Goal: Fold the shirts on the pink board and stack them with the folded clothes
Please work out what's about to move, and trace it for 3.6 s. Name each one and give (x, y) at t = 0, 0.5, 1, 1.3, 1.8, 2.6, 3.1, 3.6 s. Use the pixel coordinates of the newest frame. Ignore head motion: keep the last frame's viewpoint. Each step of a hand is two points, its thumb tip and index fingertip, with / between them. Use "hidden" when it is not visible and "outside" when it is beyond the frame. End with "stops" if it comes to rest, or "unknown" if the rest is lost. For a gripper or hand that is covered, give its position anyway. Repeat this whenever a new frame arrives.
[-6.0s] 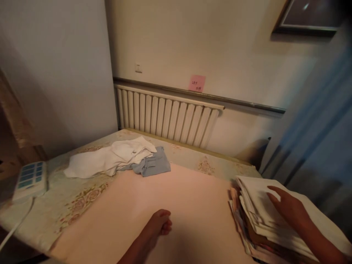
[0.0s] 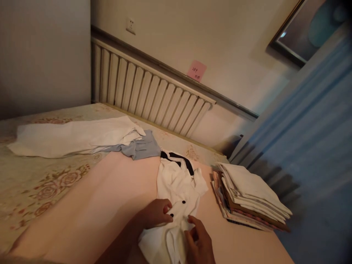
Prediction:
white blouse with black collar and buttons: (176, 206) (176, 206) (178, 209) (178, 206) (172, 210) (171, 202) (169, 199) (169, 198)
left hand: (170, 220)/(173, 212) (167, 221)/(172, 213) (168, 224)/(173, 215) (171, 222)/(173, 216) (171, 237)/(167, 243) (170, 216)/(171, 216) (156, 198)/(159, 192) (151, 192)/(153, 191)
right hand: (187, 231)/(187, 219) (183, 244)/(177, 244) unknown

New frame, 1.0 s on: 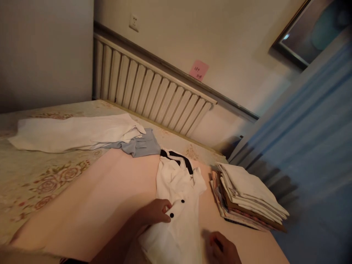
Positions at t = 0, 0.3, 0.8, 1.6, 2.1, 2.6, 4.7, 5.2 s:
white blouse with black collar and buttons: (177, 207) (177, 203) (171, 208) (170, 200) (168, 197) (168, 196) (171, 199) (170, 199)
left hand: (167, 221)/(172, 213) (169, 219)/(172, 214) (169, 234)/(165, 239) (168, 214)/(170, 213) (155, 195)/(158, 190) (150, 189)/(152, 188) (154, 192)/(155, 196) (153, 194)/(155, 195)

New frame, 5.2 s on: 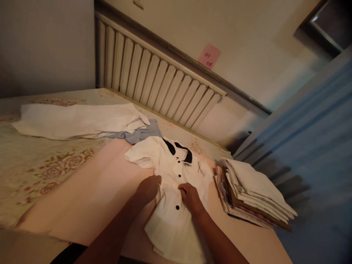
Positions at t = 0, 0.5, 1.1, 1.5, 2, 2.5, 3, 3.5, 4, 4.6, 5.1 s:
left hand: (156, 185)/(158, 187) (156, 185)/(159, 187) (157, 185)/(159, 187) (156, 186)/(159, 187) (157, 185)/(159, 186) (155, 186)/(159, 187) (157, 191)/(160, 193) stops
right hand: (183, 189)/(178, 188) (184, 190)/(180, 189) (184, 191)/(178, 188) (182, 192)/(180, 191) (184, 194)/(180, 192) (185, 193)/(180, 187) (208, 222)/(206, 219) (207, 227)/(205, 221) stops

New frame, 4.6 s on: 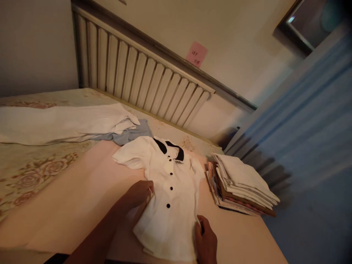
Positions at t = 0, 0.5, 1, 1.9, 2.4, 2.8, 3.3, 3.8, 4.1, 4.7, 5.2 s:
white blouse with black collar and buttons: (168, 191) (168, 192) (168, 192) (167, 194) (166, 195) (169, 201) (172, 204) (168, 201) (169, 197) (168, 186) (166, 187)
left hand: (147, 192)/(150, 194) (146, 193)/(150, 194) (146, 193)/(150, 194) (130, 183)/(129, 181) (129, 200)/(122, 191) unknown
right hand: (199, 223)/(197, 218) (199, 223)/(197, 217) (198, 223)/(197, 217) (202, 223)/(199, 218) (200, 226)/(197, 218) (218, 225)/(213, 218) (215, 225)/(211, 214) (199, 216)/(199, 204) (199, 215)/(199, 204) (195, 155)/(192, 157) (187, 151)/(189, 150)

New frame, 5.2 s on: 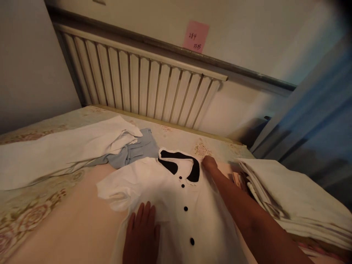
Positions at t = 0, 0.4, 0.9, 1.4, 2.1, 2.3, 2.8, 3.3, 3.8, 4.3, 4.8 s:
white blouse with black collar and buttons: (180, 216) (182, 212) (178, 213) (174, 212) (177, 216) (177, 225) (182, 234) (180, 243) (183, 244) (190, 260) (194, 263)
left hand: (155, 225)/(155, 208) (153, 225)/(154, 208) (151, 227)/(153, 209) (154, 228)/(154, 210) (149, 225)/(151, 207) (151, 225)/(151, 207) (154, 225)/(152, 207) (140, 252)/(138, 227) outside/(127, 241) outside outside
right hand: (202, 159)/(205, 157) (207, 161)/(206, 160) (161, 152)/(157, 152) (156, 158)/(153, 159) (158, 224)/(154, 207) (190, 239)/(188, 219) (205, 241)/(203, 221) (207, 242)/(205, 223) (211, 249)/(206, 233) outside outside

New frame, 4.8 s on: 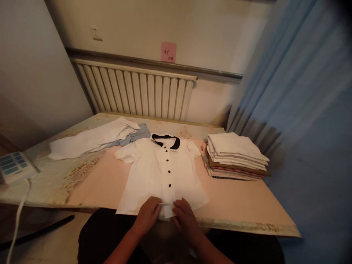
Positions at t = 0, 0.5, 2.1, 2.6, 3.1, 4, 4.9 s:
left hand: (161, 203)/(162, 204) (153, 191)/(152, 196) unknown
right hand: (177, 216)/(171, 211) (179, 201)/(177, 203) (177, 184)/(175, 186) (178, 186)/(175, 189) (177, 199)/(175, 202) (171, 215)/(169, 218) (206, 197)/(203, 192)

